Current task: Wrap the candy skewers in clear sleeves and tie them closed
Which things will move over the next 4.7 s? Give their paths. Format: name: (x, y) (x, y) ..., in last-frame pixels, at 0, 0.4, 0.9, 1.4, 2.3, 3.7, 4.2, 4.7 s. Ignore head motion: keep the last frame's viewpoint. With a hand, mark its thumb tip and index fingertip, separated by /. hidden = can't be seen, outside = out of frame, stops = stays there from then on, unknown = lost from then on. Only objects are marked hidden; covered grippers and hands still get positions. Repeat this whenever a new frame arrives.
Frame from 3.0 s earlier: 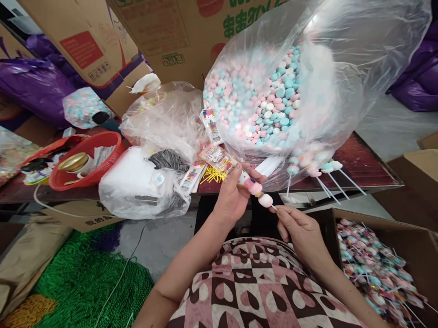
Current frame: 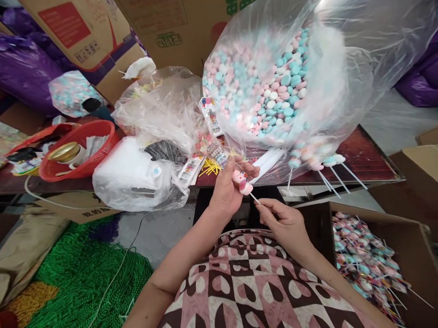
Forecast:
pastel candy skewer: (242, 183) (246, 192) (247, 196) (252, 195) (250, 199) (248, 197) (251, 201) (247, 201)
clear printed candy sleeve: (223, 159) (236, 167) (240, 170) (239, 169) (239, 171) (238, 169) (240, 174) (238, 170)
left hand: (232, 155)/(243, 160) (238, 160)/(251, 170) (245, 165)/(256, 174) (244, 165)/(257, 177) (244, 166)/(258, 178) (241, 166)/(253, 176) (249, 171)/(254, 180) (245, 169)/(250, 179)
right hand: (257, 207)/(253, 207) (259, 193)/(254, 193) (255, 192)/(253, 194) (260, 193)/(260, 193) (257, 198)/(253, 197) (265, 194)/(259, 198) (257, 199)/(248, 197) (267, 188)/(265, 191)

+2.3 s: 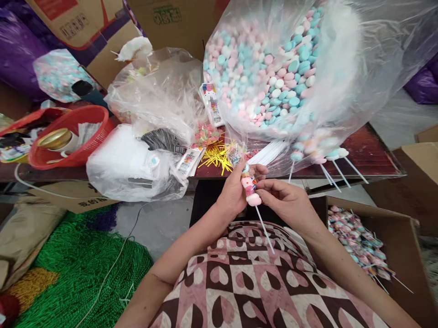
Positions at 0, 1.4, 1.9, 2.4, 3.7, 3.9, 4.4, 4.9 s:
pastel candy skewer: (250, 191) (248, 189) (252, 193) (247, 193) (243, 184) (246, 185) (249, 180) (248, 178)
clear printed candy sleeve: (240, 162) (239, 161) (241, 165) (239, 161) (223, 158) (218, 158) (221, 158) (221, 147)
left hand: (245, 157)/(260, 170) (242, 157)/(254, 168) (250, 163)/(255, 172) (246, 160)/(251, 170) (219, 148)/(232, 159) (213, 144)/(223, 148) (220, 148)/(230, 151) (232, 152)/(244, 157)
right hand: (258, 190)/(253, 189) (266, 186)/(260, 190) (257, 191)/(249, 188) (268, 180)/(267, 183) (256, 202)/(251, 206) (263, 205)/(256, 206) (268, 203)/(263, 195) (266, 197)/(258, 205)

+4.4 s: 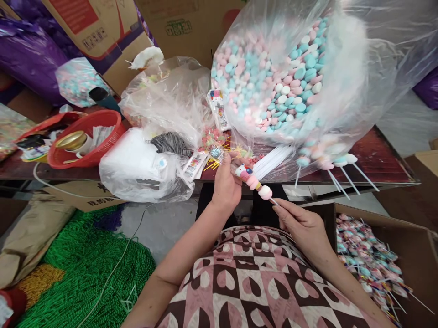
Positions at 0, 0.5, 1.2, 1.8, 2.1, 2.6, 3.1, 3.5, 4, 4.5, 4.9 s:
pastel candy skewer: (255, 183) (255, 181) (255, 178) (253, 180) (252, 180) (249, 175) (251, 178) (249, 178) (246, 175) (247, 172) (243, 172)
clear printed candy sleeve: (228, 161) (229, 151) (232, 154) (232, 157) (232, 156) (232, 155) (237, 155) (232, 159) (235, 161) (235, 154) (230, 161)
left hand: (227, 151)/(236, 154) (240, 155)/(250, 160) (258, 165)/(263, 173) (244, 155)/(254, 166) (249, 161)/(255, 169) (253, 159)/(257, 166) (264, 173)/(264, 190) (265, 176)/(268, 185) (254, 166)/(259, 171) (257, 176)/(259, 164) (258, 184)/(263, 165)
right hand: (274, 207)/(269, 199) (272, 201)/(264, 209) (272, 195)/(264, 196) (271, 195)/(265, 198) (269, 195)/(266, 203) (269, 194)/(265, 193) (264, 198)/(263, 206) (269, 194)/(263, 198) (265, 195)/(259, 201) (265, 189)/(259, 198) (262, 193)/(253, 192)

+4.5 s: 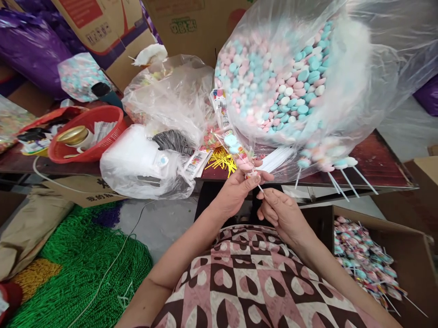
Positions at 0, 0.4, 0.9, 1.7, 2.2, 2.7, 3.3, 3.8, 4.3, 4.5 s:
pastel candy skewer: (248, 171) (245, 172) (246, 171) (242, 174) (247, 170) (251, 173) (251, 175) (250, 172) (262, 177) (261, 177)
clear printed candy sleeve: (237, 153) (233, 160) (238, 159) (232, 163) (239, 157) (253, 160) (257, 163) (256, 160) (266, 161) (263, 164)
left hand: (259, 175)/(261, 164) (260, 183)/(265, 165) (260, 177)/(266, 182) (243, 163)/(249, 162) (260, 177)/(262, 172) (261, 180)/(255, 188) (256, 175)/(255, 181) (251, 176)/(249, 181) (257, 184)/(255, 179) (254, 186)/(257, 187)
right hand: (266, 189)/(260, 198) (263, 193)/(254, 191) (258, 197)/(251, 192) (255, 197)/(248, 192) (256, 192)/(248, 189) (261, 179)/(255, 178) (260, 179)/(258, 182) (266, 171)/(262, 169) (263, 170)/(264, 165) (260, 166)/(263, 165)

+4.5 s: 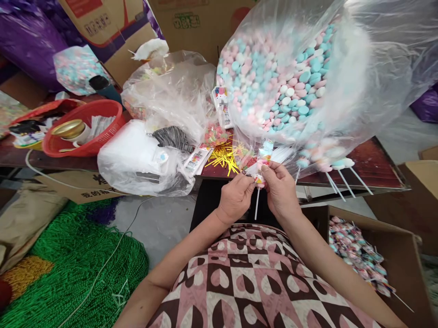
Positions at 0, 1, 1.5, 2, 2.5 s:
pastel candy skewer: (261, 175) (249, 182) (240, 176) (249, 170) (252, 168)
clear printed candy sleeve: (264, 162) (245, 167) (235, 163) (242, 159) (248, 157)
left hand: (255, 184)/(257, 185) (254, 161)/(256, 164) (244, 159)/(246, 158) (256, 180)/(245, 175) (250, 179)/(252, 176)
right hand: (261, 164)/(264, 164) (250, 193)/(252, 201) (251, 196)/(245, 203) (258, 192)/(251, 191) (257, 191)/(250, 190)

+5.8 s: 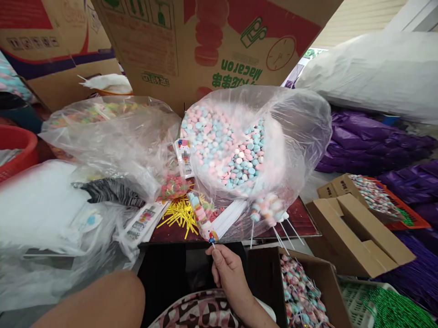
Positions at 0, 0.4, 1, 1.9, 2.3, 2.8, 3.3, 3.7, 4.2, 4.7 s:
pastel candy skewer: (205, 226) (217, 209) (221, 212) (216, 216) (210, 221) (208, 220) (209, 225) (224, 248) (225, 242) (172, 227)
clear printed candy sleeve: (201, 216) (213, 202) (217, 204) (211, 208) (205, 210) (202, 209) (203, 210) (225, 231) (231, 234) (176, 214)
right hand: (212, 247)/(203, 254) (225, 233)/(210, 229) (231, 244)/(221, 229) (227, 243)/(219, 233) (224, 237)/(218, 246) (220, 243)/(213, 250) (217, 244)/(214, 267) (238, 237)/(226, 223) (223, 246)/(223, 233) (190, 220)/(189, 222)

